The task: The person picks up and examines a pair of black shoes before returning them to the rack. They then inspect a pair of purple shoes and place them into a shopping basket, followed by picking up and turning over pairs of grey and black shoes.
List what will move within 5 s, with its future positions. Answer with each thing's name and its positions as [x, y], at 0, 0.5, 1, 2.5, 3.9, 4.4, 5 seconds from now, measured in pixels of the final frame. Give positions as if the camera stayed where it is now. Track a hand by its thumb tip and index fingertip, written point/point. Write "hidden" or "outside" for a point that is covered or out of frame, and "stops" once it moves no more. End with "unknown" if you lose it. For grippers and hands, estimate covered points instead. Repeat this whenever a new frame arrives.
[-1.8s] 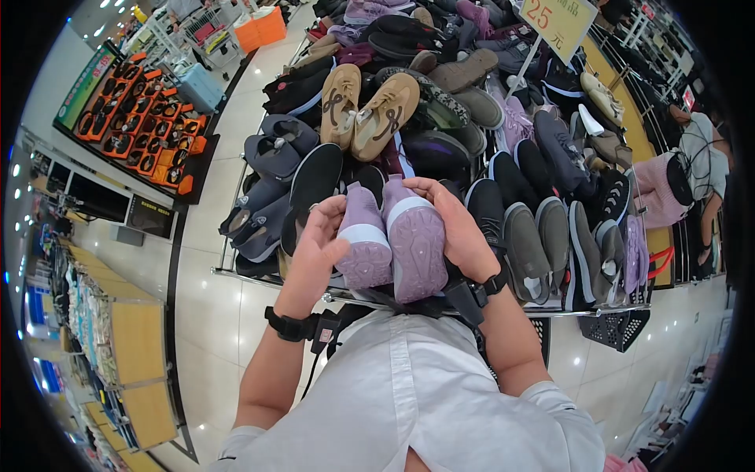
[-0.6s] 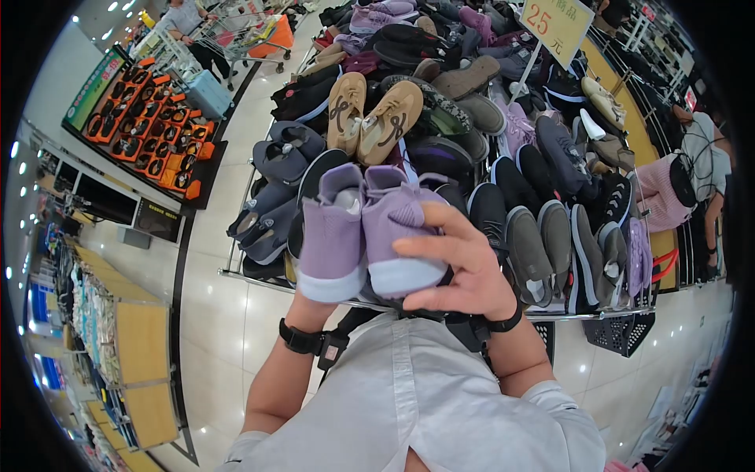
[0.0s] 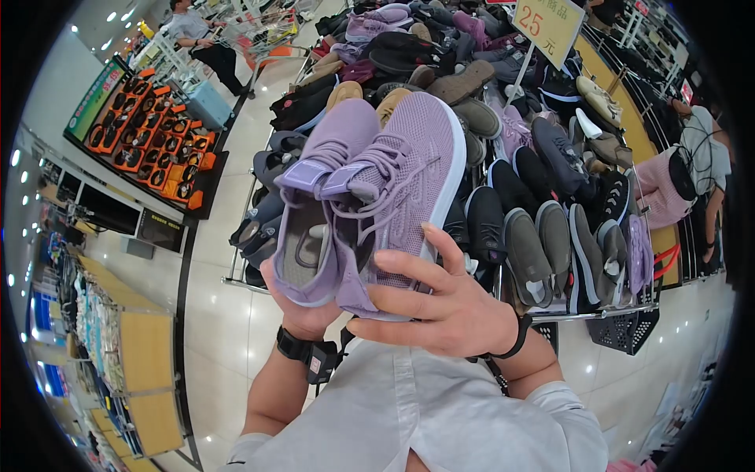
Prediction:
purple knit sneaker: [321, 201] [317, 212] [358, 236] [340, 276] [339, 277] [336, 270] [342, 266]
purple knit sneaker: [401, 203] [410, 214] [441, 239] [450, 253] [443, 264] [439, 265] [437, 262]
left hand: [271, 254]/[313, 219] [281, 303]/[331, 244] [309, 326]/[348, 268] [268, 273]/[313, 239] [266, 253]/[314, 229] [267, 230]/[342, 207] [288, 223]/[344, 201]
right hand: [392, 331]/[356, 323] [467, 231]/[481, 185] [489, 200]/[430, 185] [525, 226]/[449, 196] [514, 247]/[439, 213] [489, 239]/[438, 216] [506, 199]/[418, 194]

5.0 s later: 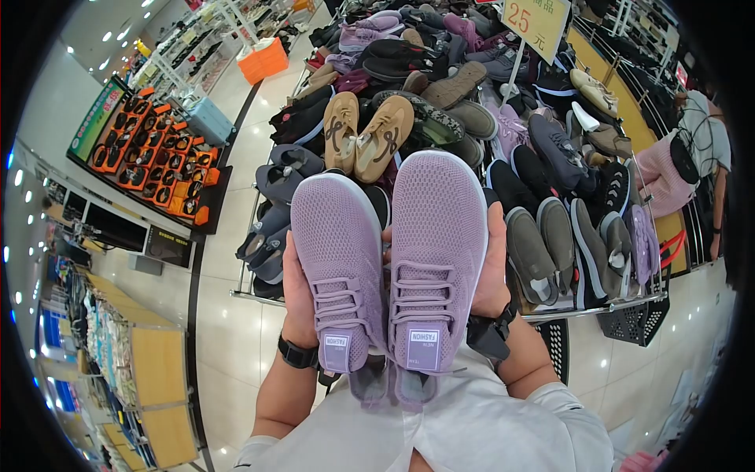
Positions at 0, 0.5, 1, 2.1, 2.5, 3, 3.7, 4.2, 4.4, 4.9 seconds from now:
purple knit sneaker: [341, 274] [348, 274] [347, 271] [346, 277] [341, 279] [340, 269] [333, 261] [341, 241] stops
purple knit sneaker: [434, 265] [428, 261] [427, 261] [427, 267] [423, 270] [415, 263] [398, 244] [406, 232] [407, 228] [403, 221]
left hand: [287, 235]/[340, 211] [303, 228]/[357, 214] [304, 226]/[359, 212] [288, 236]/[341, 221] [282, 237]/[334, 218] [294, 230]/[343, 214] [295, 232]/[333, 218] [291, 251]/[336, 226] [300, 257]/[335, 225] [318, 251]/[340, 223]
right hand: [499, 199]/[412, 200] [477, 192]/[402, 197] [476, 192]/[400, 197] [477, 199]/[407, 199] [484, 205]/[412, 204] [462, 195]/[400, 196] [422, 226]/[399, 205] [437, 212]/[397, 210] [439, 213]/[404, 210] [431, 215]/[409, 195]

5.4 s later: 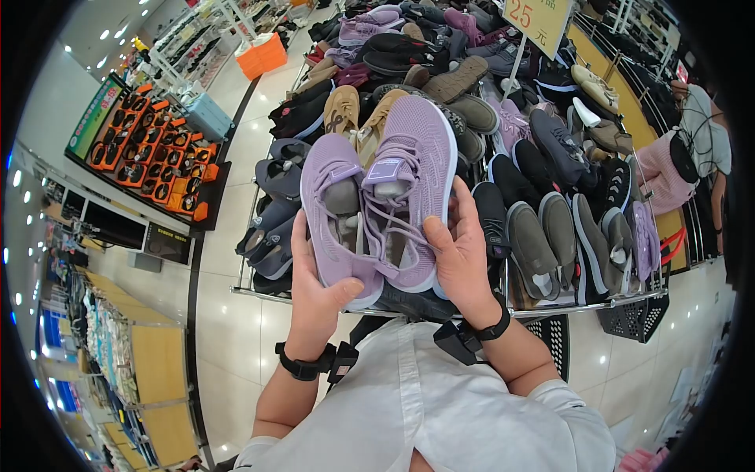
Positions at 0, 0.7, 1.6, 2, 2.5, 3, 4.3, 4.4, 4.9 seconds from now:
purple knit sneaker: [339, 218] [340, 213] [331, 221] [332, 210] [330, 212] [303, 249] [259, 215] [252, 212] [249, 206]
purple knit sneaker: [410, 195] [407, 190] [396, 185] [402, 183] [400, 184] [369, 196] [318, 198] [323, 200] [326, 199]
left hand: [363, 282]/[308, 211] [375, 296]/[304, 205] [375, 311]/[324, 213] [362, 294]/[314, 211] [351, 279]/[316, 216] [272, 263]/[311, 219] [226, 247]/[247, 223] [221, 244]/[243, 219] [211, 241]/[234, 216]
right hand: [425, 220]/[448, 176] [394, 284]/[442, 172] [380, 322]/[433, 180] [381, 315]/[442, 180] [383, 302]/[442, 181] [446, 234]/[420, 179] [342, 239]/[346, 179] [345, 228]/[348, 180] [343, 256]/[352, 188]

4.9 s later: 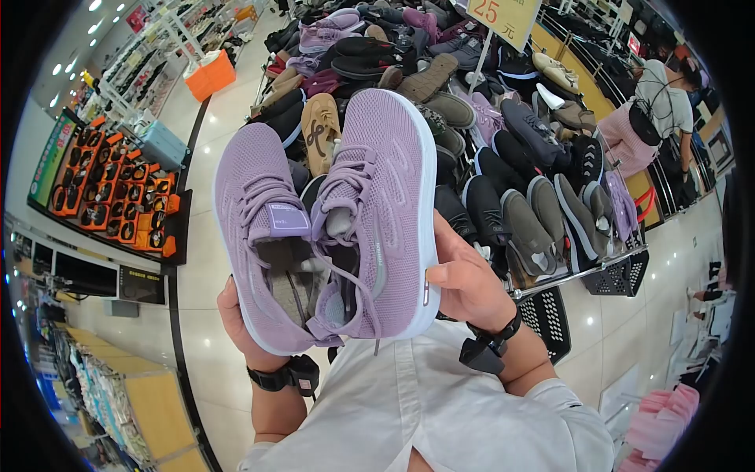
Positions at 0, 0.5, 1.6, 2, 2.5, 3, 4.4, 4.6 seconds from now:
purple knit sneaker: [265, 236] [287, 234] [293, 234] [293, 230] [298, 229] [303, 227] [328, 269] [325, 270]
purple knit sneaker: [381, 216] [388, 200] [414, 203] [414, 201] [415, 201] [417, 200] [449, 228] [453, 231]
left hand: [226, 284]/[249, 250] [220, 284]/[241, 238] [288, 321]/[265, 225] [288, 320]/[266, 224] [294, 321]/[267, 223] [297, 320]/[271, 223] [244, 286]/[299, 235] [244, 285]/[299, 235]
right hand: [429, 273]/[395, 200] [441, 252]/[398, 198] [467, 255]/[422, 202] [463, 256]/[423, 201] [457, 261]/[425, 202] [454, 264]/[425, 203] [498, 219]/[437, 214] [514, 216]/[437, 210]

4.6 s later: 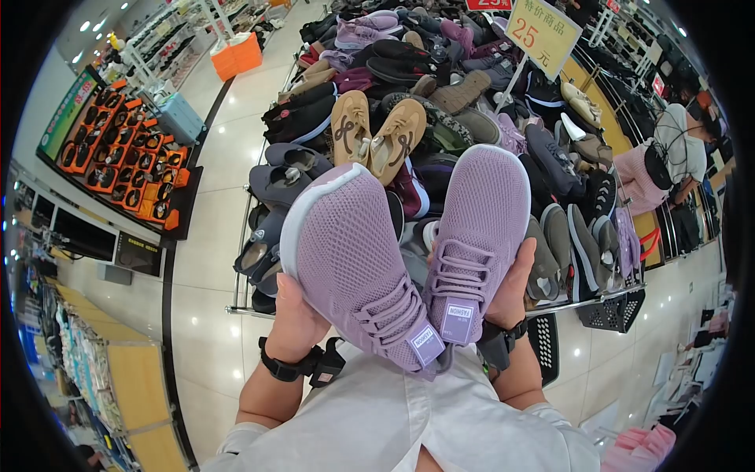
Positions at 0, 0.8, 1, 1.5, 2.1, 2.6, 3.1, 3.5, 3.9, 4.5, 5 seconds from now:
purple knit sneaker: [356, 267] [354, 277] [354, 276] [353, 275] [357, 276] [356, 275] [354, 286] [349, 294] [349, 294] [362, 298] [368, 300]
purple knit sneaker: [477, 245] [476, 253] [475, 253] [471, 253] [470, 255] [467, 254] [466, 257] [462, 259] [462, 259] [468, 257] [460, 263]
left hand: [272, 272]/[330, 228] [289, 298]/[335, 226] [290, 297]/[334, 225] [303, 287]/[335, 241] [315, 299]/[336, 228] [324, 290]/[336, 228] [276, 279]/[336, 224] [277, 287]/[339, 199] [275, 305]/[343, 218] [283, 319]/[354, 238] [316, 303]/[366, 248]
right hand: [537, 239]/[463, 223] [543, 245]/[468, 217] [539, 249]/[471, 215] [532, 247]/[468, 218] [501, 278]/[467, 234] [491, 271]/[461, 231] [518, 258]/[466, 231] [511, 265]/[468, 232] [503, 265]/[472, 237] [512, 268]/[476, 234] [507, 265]/[470, 228]

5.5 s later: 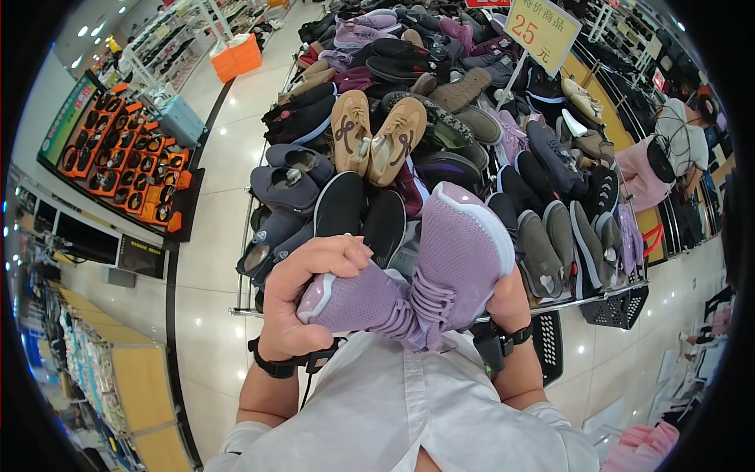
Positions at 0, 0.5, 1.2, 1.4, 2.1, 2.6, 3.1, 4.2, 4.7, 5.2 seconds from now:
purple knit sneaker: [357, 303] [364, 305] [375, 315] [371, 318] [369, 319] [372, 320] [369, 319] [366, 324] [364, 320] [365, 313]
purple knit sneaker: [458, 262] [450, 270] [449, 292] [442, 294] [440, 300] [440, 302] [437, 302] [436, 322] [433, 316] [432, 309]
left hand: [331, 349]/[354, 271] [358, 346]/[362, 279] [392, 355]/[389, 290] [392, 358]/[386, 293] [373, 338]/[384, 292] [360, 327]/[383, 289] [367, 332]/[381, 292] [387, 345]/[391, 299] [389, 341]/[390, 292] [390, 336]/[390, 287]
right hand: [507, 285]/[462, 220] [492, 304]/[455, 214] [490, 342]/[442, 218] [466, 351]/[431, 231] [460, 360]/[432, 249] [461, 359]/[433, 250] [455, 357]/[429, 249] [431, 378]/[404, 287] [425, 368]/[404, 286] [426, 363]/[405, 279]

